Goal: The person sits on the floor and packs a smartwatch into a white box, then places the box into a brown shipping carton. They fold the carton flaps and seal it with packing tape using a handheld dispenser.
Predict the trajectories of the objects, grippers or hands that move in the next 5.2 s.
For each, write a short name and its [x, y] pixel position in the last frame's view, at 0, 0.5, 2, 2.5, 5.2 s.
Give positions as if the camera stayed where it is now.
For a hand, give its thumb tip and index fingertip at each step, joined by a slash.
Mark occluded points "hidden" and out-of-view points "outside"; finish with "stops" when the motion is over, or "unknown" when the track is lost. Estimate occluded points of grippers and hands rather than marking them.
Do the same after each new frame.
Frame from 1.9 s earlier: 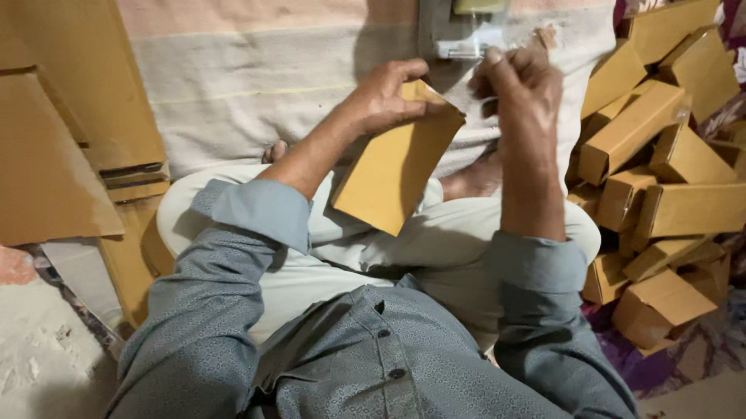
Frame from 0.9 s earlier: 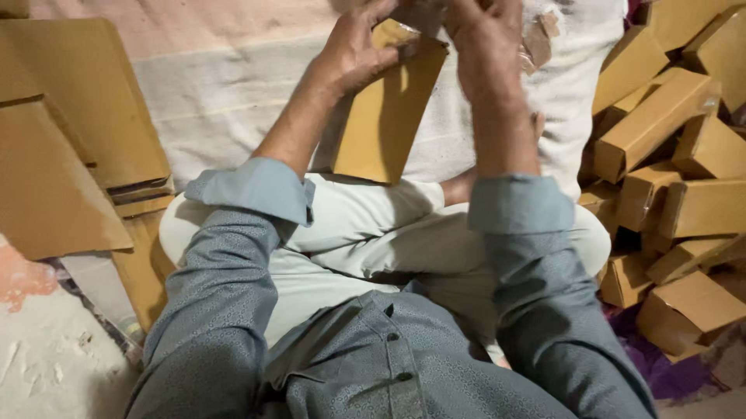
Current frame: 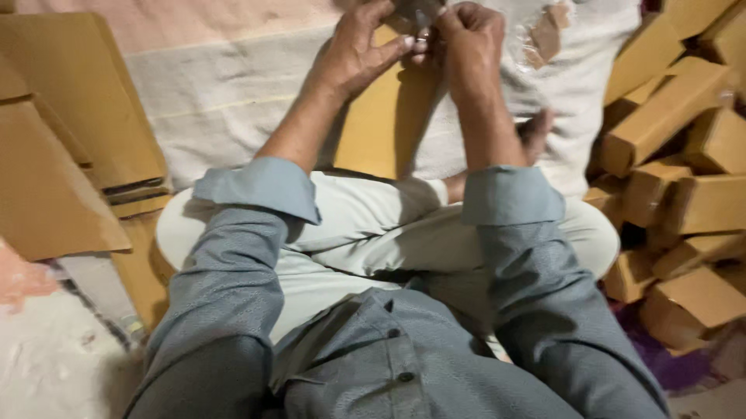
small closed brown carton: [387, 107] [392, 123] [384, 146] [398, 142] [386, 123]
left hand: [407, 45]/[408, 16] [395, 98]/[384, 70] [374, 173]/[367, 153] [383, 151]/[369, 145] unknown
right hand: [438, 2]/[434, 29] [444, 110]/[435, 128] [382, 169]/[386, 187] [383, 172]/[387, 184] [391, 163]/[402, 143]

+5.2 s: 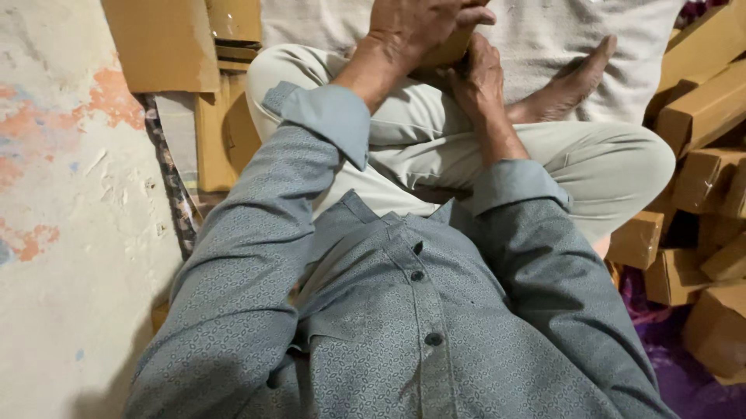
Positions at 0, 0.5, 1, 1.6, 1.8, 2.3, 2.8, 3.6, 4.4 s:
small closed brown carton: [449, 41] [442, 17] outside [711, 127] stops
right hand: [448, 69]/[463, 46] [448, 63]/[465, 45] [598, 28]/[589, 35] [715, 211]/[707, 205] [703, 142]/[722, 130] outside outside outside [516, 2]/[492, 21]

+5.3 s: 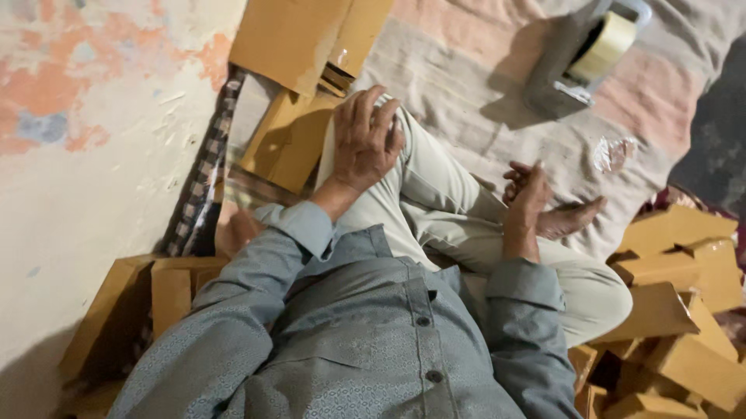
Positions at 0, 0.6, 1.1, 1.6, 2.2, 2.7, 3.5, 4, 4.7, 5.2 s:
open brown carton: hidden hidden hidden hidden [486, 4] [487, 29] [496, 42] [496, 42] [466, 68] [452, 83]
flattened yellow-brown cardboard: [361, 35] [361, 35] [361, 35] [361, 35] [361, 35] [361, 35] [361, 35] outside [389, 16] hidden
left hand: [396, 127]/[394, 100] outside unknown
right hand: [541, 161]/[512, 164] [526, 125]/[504, 123] [512, 114]/[497, 121] [505, 119]/[491, 126] [492, 128]/[480, 135] [505, 124]/[499, 128] [493, 136]/[488, 129] [484, 147]/[485, 137] [489, 135]/[513, 98] [517, 133]/[531, 122]

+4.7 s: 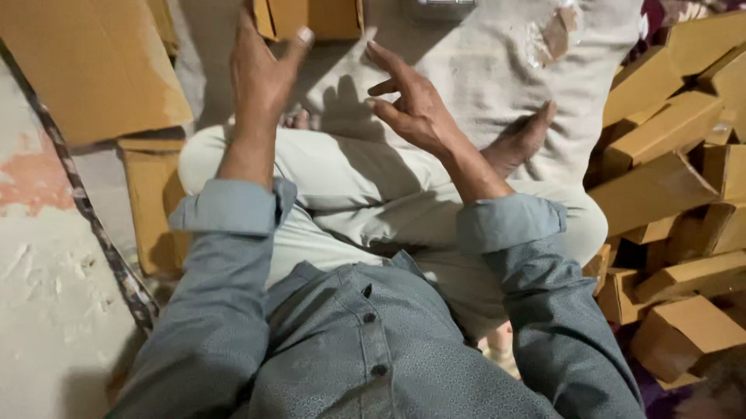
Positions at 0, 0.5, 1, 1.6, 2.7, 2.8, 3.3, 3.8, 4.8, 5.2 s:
open brown carton: [309, 17] [314, 33] [282, 27] [304, 21] [328, 20] [327, 22] [326, 17] stops
left hand: [297, 31]/[268, 15] [267, 20]/[263, 41] [318, 31]/[311, 60] [271, 6]/[288, 36] [281, 4]/[299, 29] [280, 7]/[290, 25] [281, 5]/[303, 37] [281, 2]/[303, 37] stops
right hand: [375, 103]/[378, 40] [409, 77]/[420, 48] [421, 73]/[439, 44] [427, 57]/[457, 13] [421, 70]/outside [420, 71]/outside stops

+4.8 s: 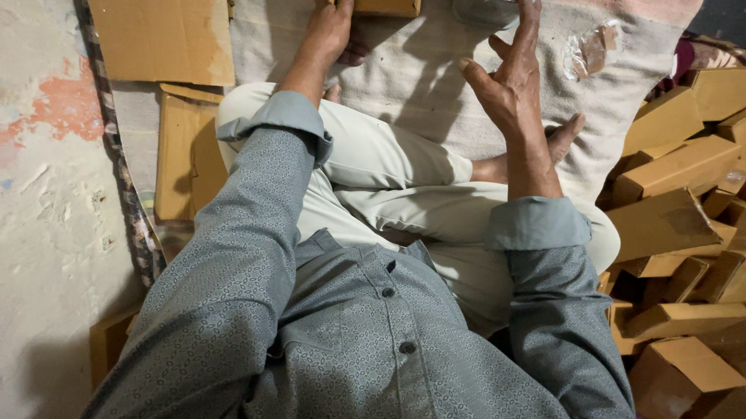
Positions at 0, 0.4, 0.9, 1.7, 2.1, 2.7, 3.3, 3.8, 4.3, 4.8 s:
open brown carton: [382, 7] [383, 6] outside outside stops
left hand: outside/[350, 20] outside/[349, 25] outside outside outside outside outside outside outside outside
right hand: [466, 67]/[525, 2] [464, 69]/[523, 1] [465, 63]/outside [469, 52]/outside [484, 35]/outside [482, 39]/outside [488, 37]/outside [488, 36]/outside [488, 42]/outside [489, 45]/outside

